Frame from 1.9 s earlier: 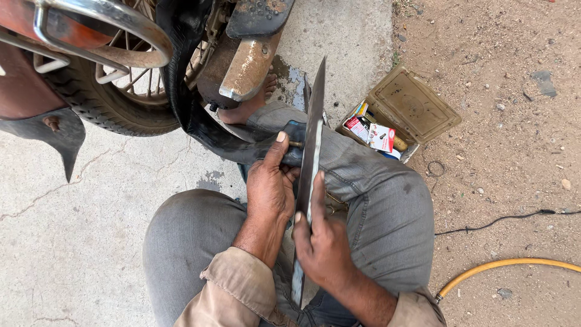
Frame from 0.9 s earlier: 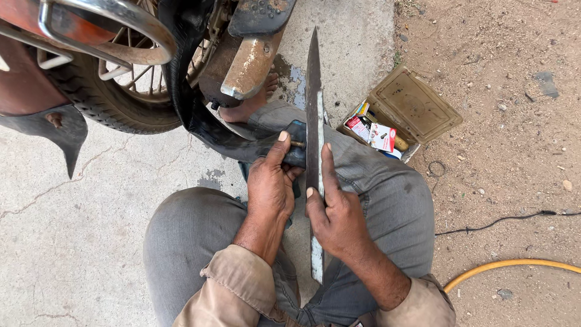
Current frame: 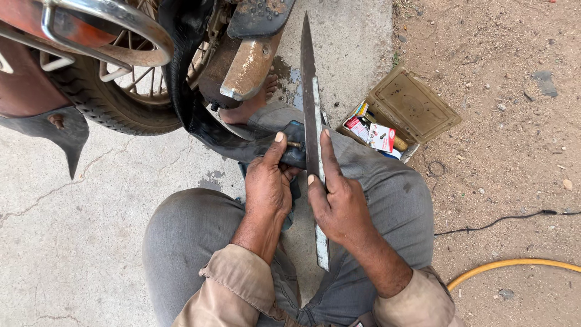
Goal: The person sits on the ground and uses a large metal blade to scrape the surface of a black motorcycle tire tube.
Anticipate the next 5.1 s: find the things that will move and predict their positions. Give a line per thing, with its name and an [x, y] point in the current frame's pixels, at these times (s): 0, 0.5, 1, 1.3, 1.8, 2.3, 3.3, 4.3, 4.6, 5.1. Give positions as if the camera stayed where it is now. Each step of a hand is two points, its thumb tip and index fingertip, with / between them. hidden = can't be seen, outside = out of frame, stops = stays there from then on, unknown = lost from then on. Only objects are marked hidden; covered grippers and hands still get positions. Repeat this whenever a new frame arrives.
large metal blade: [313, 141] [311, 150] [316, 146] [315, 147] [308, 162] [316, 149] [317, 141] [307, 138] [305, 137] [325, 165]
right hand: [312, 182]/[331, 131] [302, 191]/[329, 145] [306, 182]/[334, 137] [306, 187]/[333, 144] [297, 201]/[324, 156] [306, 187]/[334, 144] [308, 185]/[335, 140] [308, 185]/[324, 134] [305, 183]/[321, 133] [321, 211]/[342, 166]

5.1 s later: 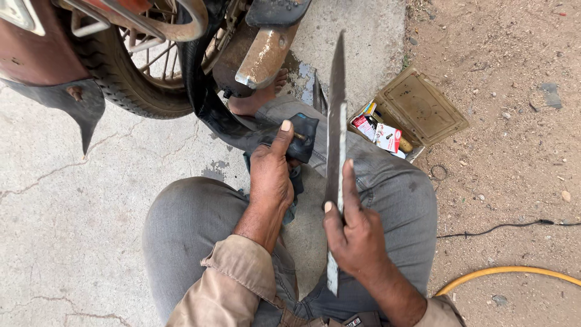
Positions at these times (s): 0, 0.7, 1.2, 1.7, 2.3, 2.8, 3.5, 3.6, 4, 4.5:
large metal blade: [336, 162] [320, 133] [307, 110] [312, 132] [306, 109] [313, 143] [302, 109] [304, 118] [322, 125] [298, 114]
black rubber tire tube: [224, 124] [218, 124] [214, 122] stops
left hand: [286, 126]/[296, 136] [288, 129]/[295, 127] [291, 130]/[289, 150] [295, 133]/[283, 155] [293, 134]/[280, 150] [296, 137]/[287, 150] [295, 138]/[280, 150] stops
right hand: [329, 207]/[353, 163] [320, 182]/[338, 135] [314, 162]/[327, 113] [318, 186]/[329, 143] [316, 164]/[325, 116] [325, 196]/[332, 153] [318, 163]/[323, 116] [321, 174]/[326, 130] [335, 182]/[343, 138] [318, 172]/[322, 129]

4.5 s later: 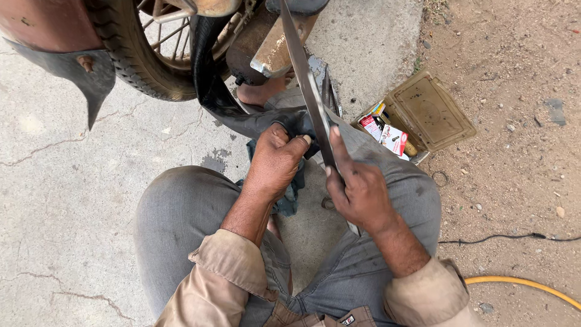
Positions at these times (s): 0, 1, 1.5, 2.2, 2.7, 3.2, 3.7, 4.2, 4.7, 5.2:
large metal blade: [316, 111] [346, 132] [315, 100] [301, 97] [314, 134] [306, 106] [319, 148] [300, 100] [327, 143] [343, 115]
left hand: [307, 138]/[294, 145] [281, 116]/[283, 109] [292, 125]/[292, 131] [295, 133]/[286, 140] [296, 133]/[296, 131] [295, 132]/[287, 133] [296, 135]/[294, 129] [296, 134]/[290, 131] [295, 133]/[292, 129] [321, 138]/[298, 112]
right hand: [329, 172]/[339, 128] [338, 181]/[364, 140] [323, 158]/[338, 109] [320, 153]/[327, 107] [331, 182]/[336, 142] [325, 161]/[331, 117] [333, 193]/[340, 157] [321, 157]/[327, 113] [337, 194]/[348, 156] [341, 169]/[364, 129]

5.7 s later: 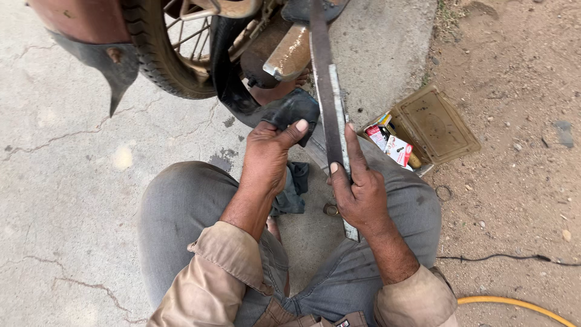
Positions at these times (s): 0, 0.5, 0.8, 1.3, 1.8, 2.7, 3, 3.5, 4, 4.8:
large metal blade: [331, 111] [313, 99] [308, 95] [313, 125] [312, 105] [312, 108] [312, 127] [383, 117] [359, 143] [368, 128]
black rubber tire tube: [236, 102] [233, 104] [231, 102] [232, 103] [233, 103] [232, 105] [230, 106] [228, 104] [222, 79] [223, 98]
left hand: [302, 123]/[299, 113] [301, 127]/[298, 126] [302, 126]/[297, 127] [301, 131]/[286, 131] [298, 130]/[282, 129] [298, 134]/[289, 131] [297, 136]/[288, 134] [309, 132]/[303, 122] [233, 99]/[239, 87] [258, 112]/[277, 113]
right hand: [335, 167]/[354, 125] [323, 148]/[335, 106] [321, 147]/[329, 104] [326, 173]/[334, 137] [323, 156]/[334, 115] [324, 162]/[335, 124] [325, 173]/[334, 138] [361, 148]/[360, 141] [344, 166]/[348, 156] [354, 164]/[348, 160]

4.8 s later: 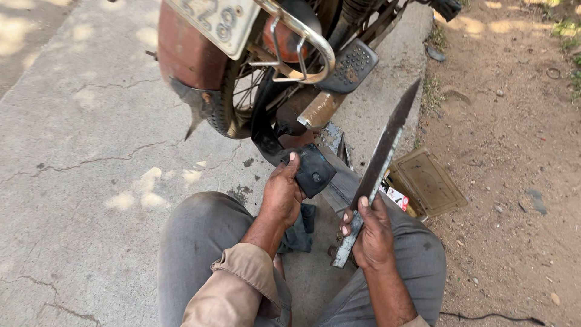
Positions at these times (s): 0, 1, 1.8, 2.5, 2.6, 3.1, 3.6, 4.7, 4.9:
large metal blade: [376, 173] [384, 160] [382, 165] [351, 174] [351, 160] [342, 150] [345, 156] [348, 221] [349, 224]
black rubber tire tube: [266, 141] [290, 149] [287, 145] [279, 141] stops
left hand: [292, 154]/[304, 156] [315, 177]/[322, 177] [325, 169]/[330, 179] [312, 158]/[322, 166] [313, 158]/[323, 166] [322, 159]/[328, 173] [326, 160]/[327, 179] [321, 160]/[327, 170] [321, 160]/[328, 170]
right hand: [364, 199]/[359, 197] [348, 184]/[362, 178] [352, 187]/[364, 180] [349, 212]/[343, 211] [350, 201]/[345, 202] [347, 187]/[344, 187] [348, 194]/[349, 196] [346, 254]/[342, 258] [347, 254]/[341, 260]

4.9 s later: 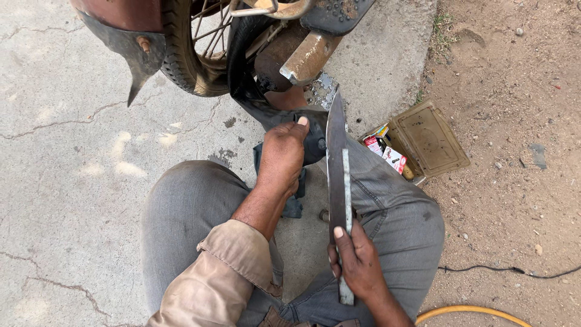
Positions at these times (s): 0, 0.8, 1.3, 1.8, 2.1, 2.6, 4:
large metal blade: [340, 195] [336, 137] [333, 157] [330, 173] [329, 187] [331, 161] [335, 180]
left hand: [306, 122]/[315, 134] [308, 129]/[316, 140] [307, 129]/[312, 141] [304, 127]/[307, 139] [301, 125]/[307, 136] [302, 122]/[309, 137] [292, 120]/[298, 132]
right hand: [336, 230]/[330, 235] [329, 176]/[328, 185] [325, 194]/[319, 197] [325, 207]/[317, 210] [324, 222]/[321, 229] [325, 197]/[321, 201] [325, 212]/[316, 215]

